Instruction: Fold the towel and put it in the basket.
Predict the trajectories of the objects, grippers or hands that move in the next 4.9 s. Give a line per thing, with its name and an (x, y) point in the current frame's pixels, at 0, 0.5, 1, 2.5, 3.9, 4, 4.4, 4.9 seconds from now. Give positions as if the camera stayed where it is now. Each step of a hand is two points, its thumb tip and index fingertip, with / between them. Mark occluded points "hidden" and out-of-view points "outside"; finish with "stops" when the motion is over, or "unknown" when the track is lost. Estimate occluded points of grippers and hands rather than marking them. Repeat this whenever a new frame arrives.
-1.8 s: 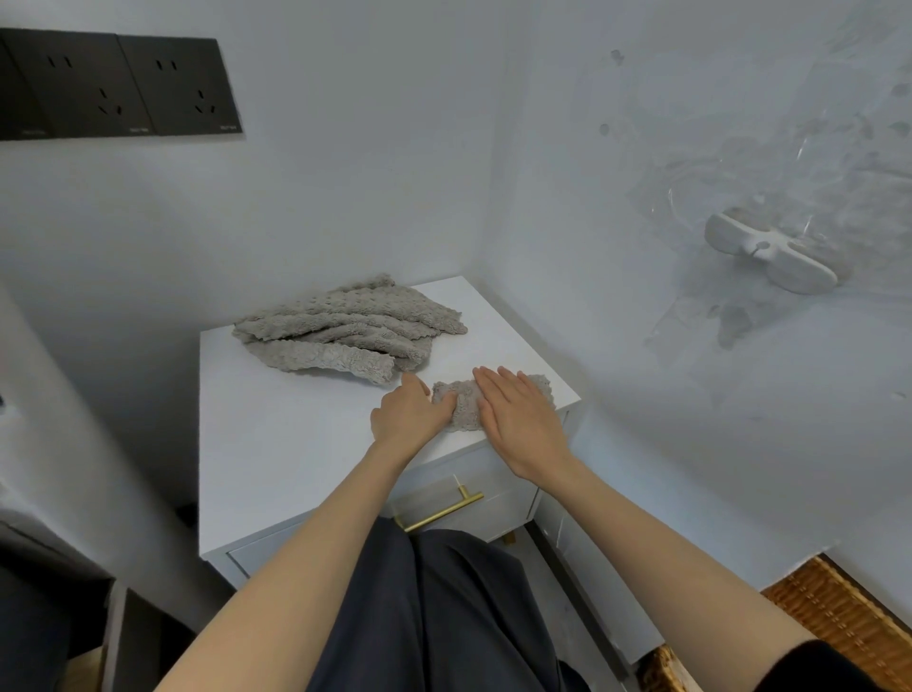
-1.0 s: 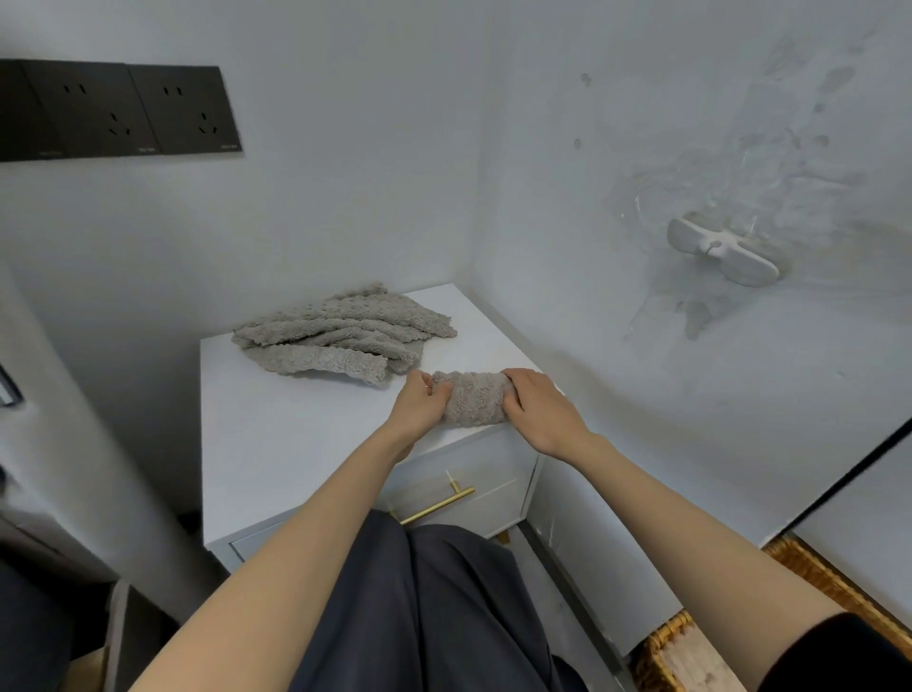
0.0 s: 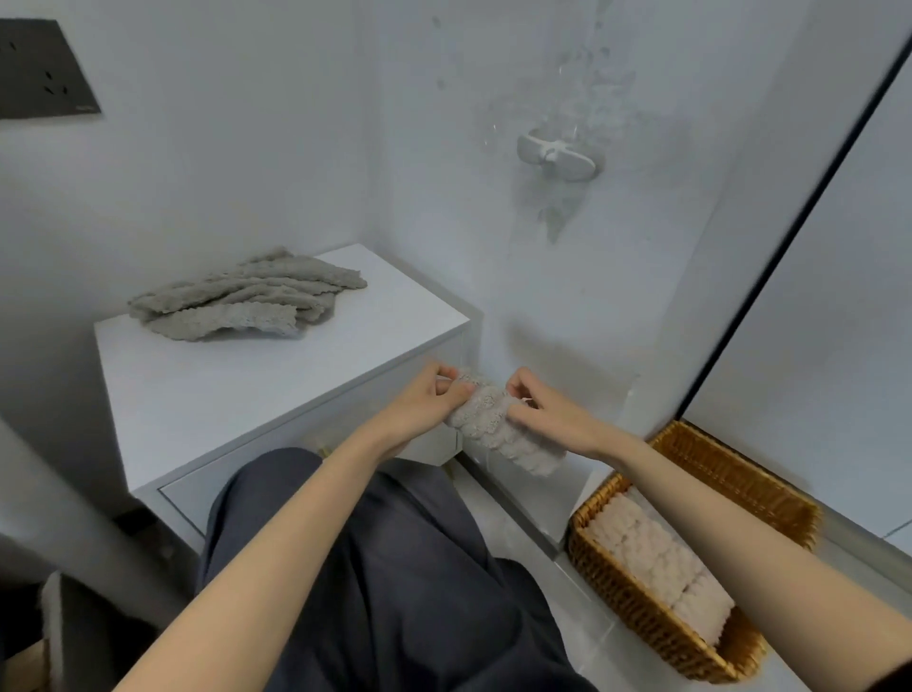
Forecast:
grey textured towel: (506, 427) (621, 516) (704, 518) (651, 480) (663, 469) (663, 469) (663, 469) hidden
left hand: (473, 381)/(466, 378) (588, 457)/(580, 445) (627, 495)/(634, 489) (621, 538)/(629, 531) (603, 492)/(613, 484) (593, 488)/(602, 478) (524, 427)/(536, 412) (333, 329)/(346, 310)
right hand: (503, 411)/(513, 407) (616, 500)/(626, 495) (713, 518)/(719, 531) (647, 494)/(649, 502) (649, 492)/(639, 484) (643, 497)/(632, 488) (577, 445)/(564, 437) (424, 325)/(408, 316)

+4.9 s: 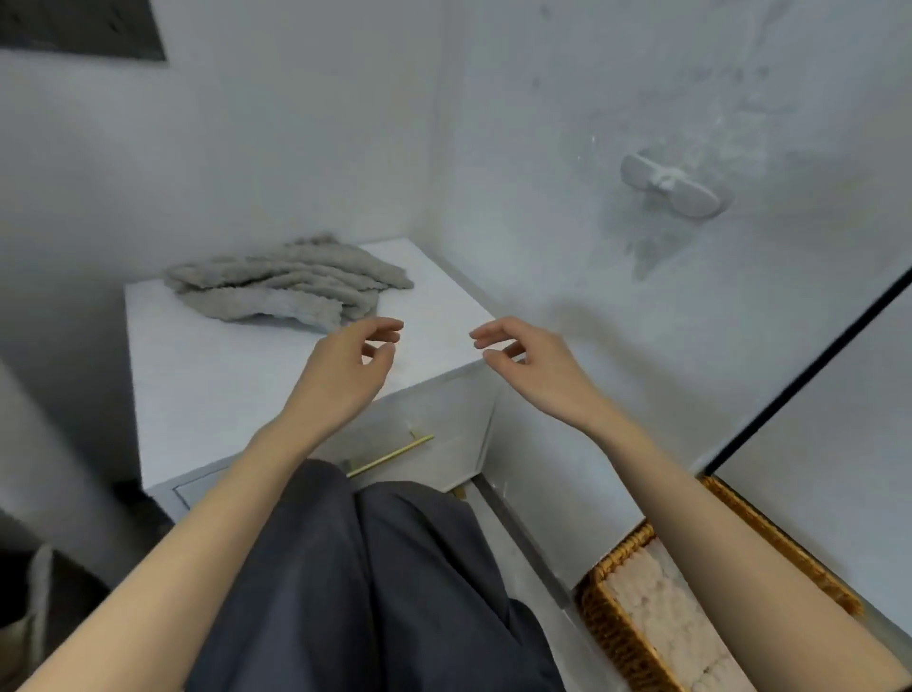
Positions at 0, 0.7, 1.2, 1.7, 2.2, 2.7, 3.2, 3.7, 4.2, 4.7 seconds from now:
grey textured towel: (285, 295) (292, 306) (287, 303) (335, 255) (329, 282) (369, 299) (317, 340) (328, 335) (332, 359) (327, 358)
left hand: (388, 340)/(404, 319) (233, 381)/(246, 368) (236, 342)/(235, 314) (246, 249)/(205, 185) (248, 195)/(230, 203) (173, 174)/(188, 209) (165, 186)/(170, 194) (184, 210)/(196, 223) (215, 332)/(213, 341) (192, 376)/(203, 359)
right hand: (487, 350)/(471, 337) (312, 325)/(316, 311) (298, 325)/(308, 318) (289, 105)/(280, 103) (363, 50)/(364, 59) (406, 125)/(408, 129) (408, 220)/(400, 221) (408, 234)/(400, 235) (401, 335)/(402, 323) (414, 355)/(408, 342)

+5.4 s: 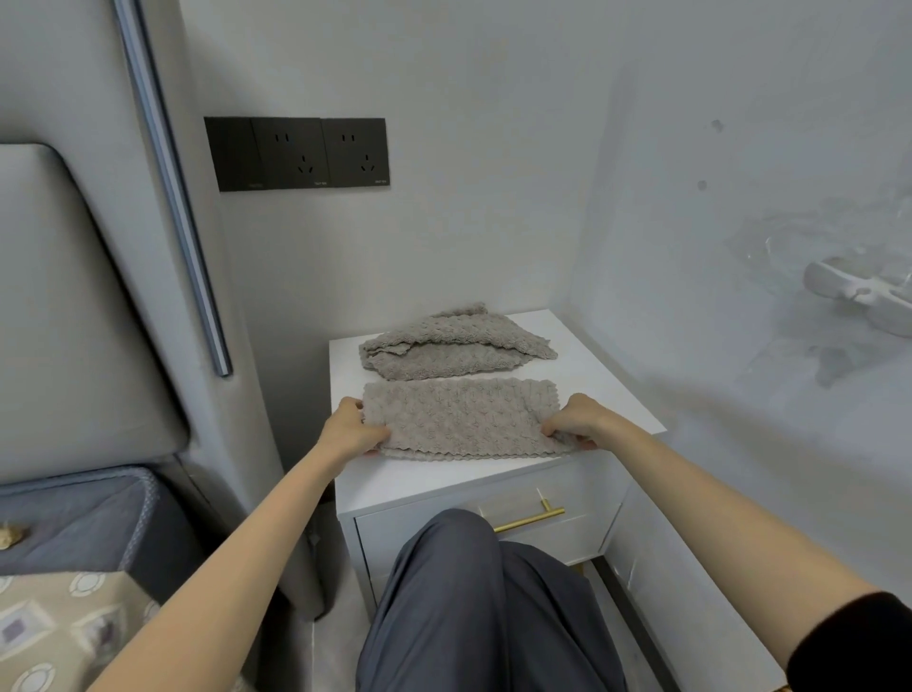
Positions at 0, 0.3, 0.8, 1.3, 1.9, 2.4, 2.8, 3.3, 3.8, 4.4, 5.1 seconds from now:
grey textured towel: (463, 418) (474, 424) (498, 409) (541, 383) (541, 389) (545, 382) (550, 384) (544, 383) (545, 382) (546, 381) (550, 397)
left hand: (389, 431)/(369, 409) (398, 436)/(378, 401) (434, 400)/(425, 381) (524, 417)/(491, 408) (524, 448)/(528, 412) (525, 444)/(521, 411) (519, 410)/(497, 437) (519, 403)/(482, 427) (512, 404)/(489, 419) (513, 414)/(514, 406) (514, 408)/(490, 430)
right hand: (550, 436)/(561, 425) (566, 412)/(587, 384) (582, 361)/(567, 335) (567, 299)/(548, 274) (579, 461)/(564, 434) (593, 426)/(584, 430) (592, 414)/(594, 423) (589, 402)/(596, 403) (566, 429)/(548, 408) (590, 419)/(582, 422) (587, 408)/(606, 419)

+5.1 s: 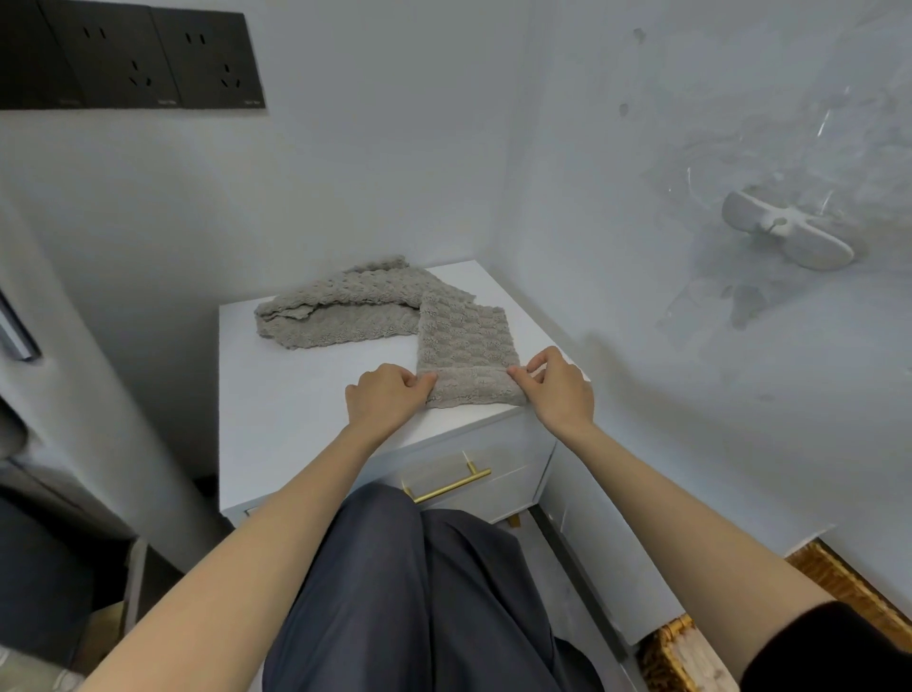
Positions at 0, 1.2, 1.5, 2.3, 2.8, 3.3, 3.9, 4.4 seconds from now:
grey textured towel: (469, 355) (468, 353) (467, 356) (468, 372) (467, 369) (466, 370) (468, 369) (469, 384)
left hand: (431, 370)/(403, 397) (442, 395)/(446, 362) (438, 383)/(431, 386) (434, 371)/(404, 400) (433, 367)/(411, 402) (432, 377)/(438, 367) (436, 388)/(428, 378) (425, 364)/(397, 408)
right hand: (510, 365)/(530, 374) (513, 394)/(486, 364) (516, 384)/(500, 376) (519, 362)/(526, 353) (471, 403)/(463, 368) (516, 391)/(494, 358) (513, 386)/(500, 365) (503, 365)/(535, 390)

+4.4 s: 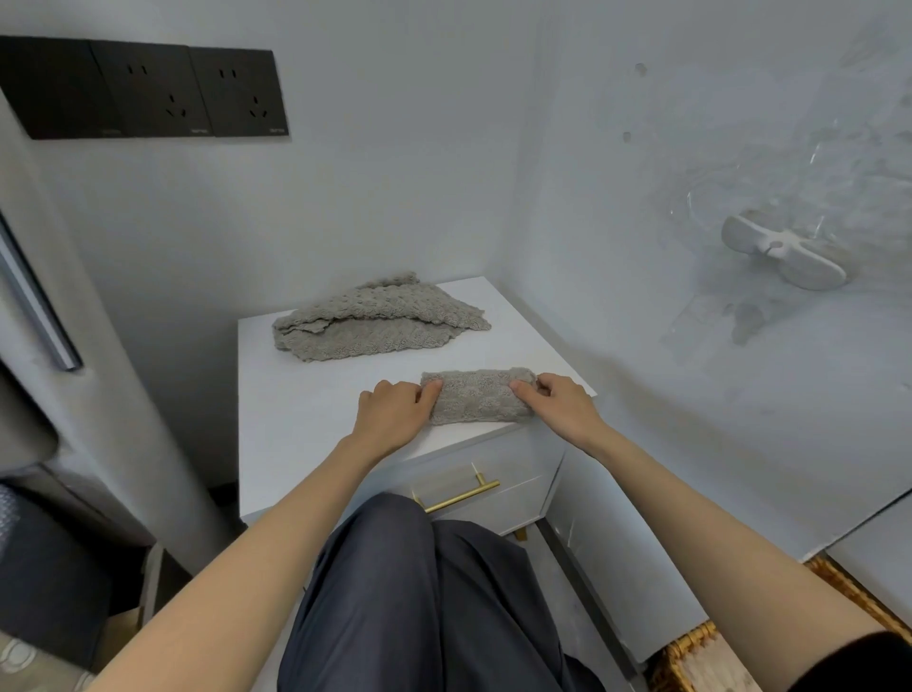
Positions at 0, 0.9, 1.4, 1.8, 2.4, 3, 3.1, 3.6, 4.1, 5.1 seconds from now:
grey textured towel: (479, 397) (462, 393) (484, 399) (574, 474) (737, 688) outside outside (835, 681) (808, 672) outside
left hand: (436, 377)/(410, 420) (436, 376)/(421, 403) (459, 367)/(447, 376) (537, 403)/(517, 411) (692, 571)/(674, 568) (758, 659)/(770, 671) (758, 672)/(766, 674) outside outside (671, 583)/(681, 574)
right hand: (512, 379)/(543, 403) (489, 379)/(484, 369) (511, 385)/(503, 387) (572, 442)/(566, 440) (722, 636)/(725, 639) outside outside (845, 689)/outside (809, 680)/(825, 691) (734, 629)/(710, 608)

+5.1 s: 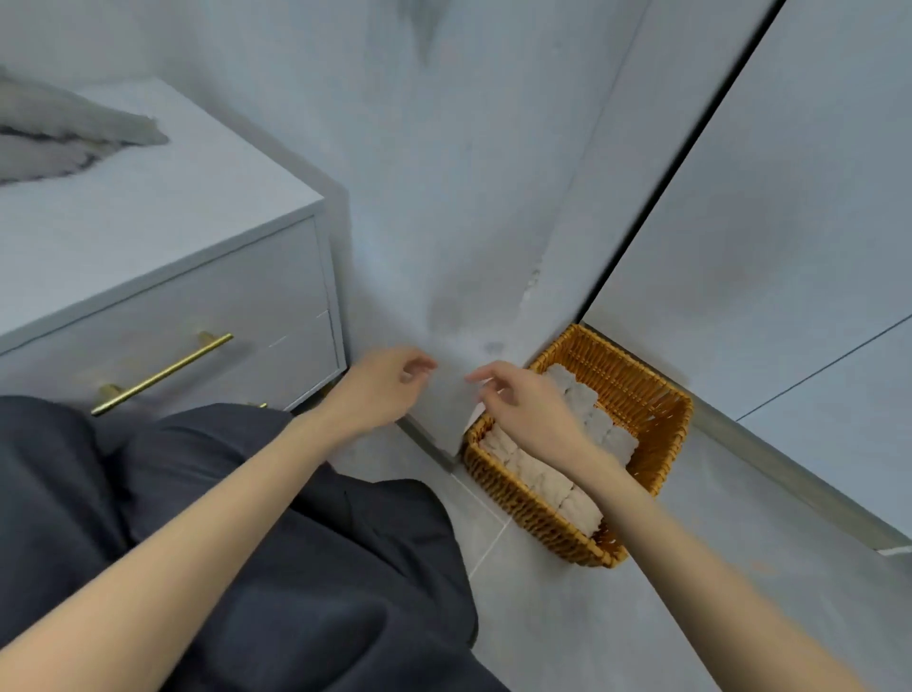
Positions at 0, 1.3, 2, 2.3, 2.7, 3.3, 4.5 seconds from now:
grey textured towel: (57, 114) outside outside outside (139, 138) (130, 201) (142, 248)
left hand: (428, 369)/(440, 360) outside outside outside outside outside outside
right hand: (484, 387)/(465, 378) (85, 127)/(113, 119) outside outside outside outside outside

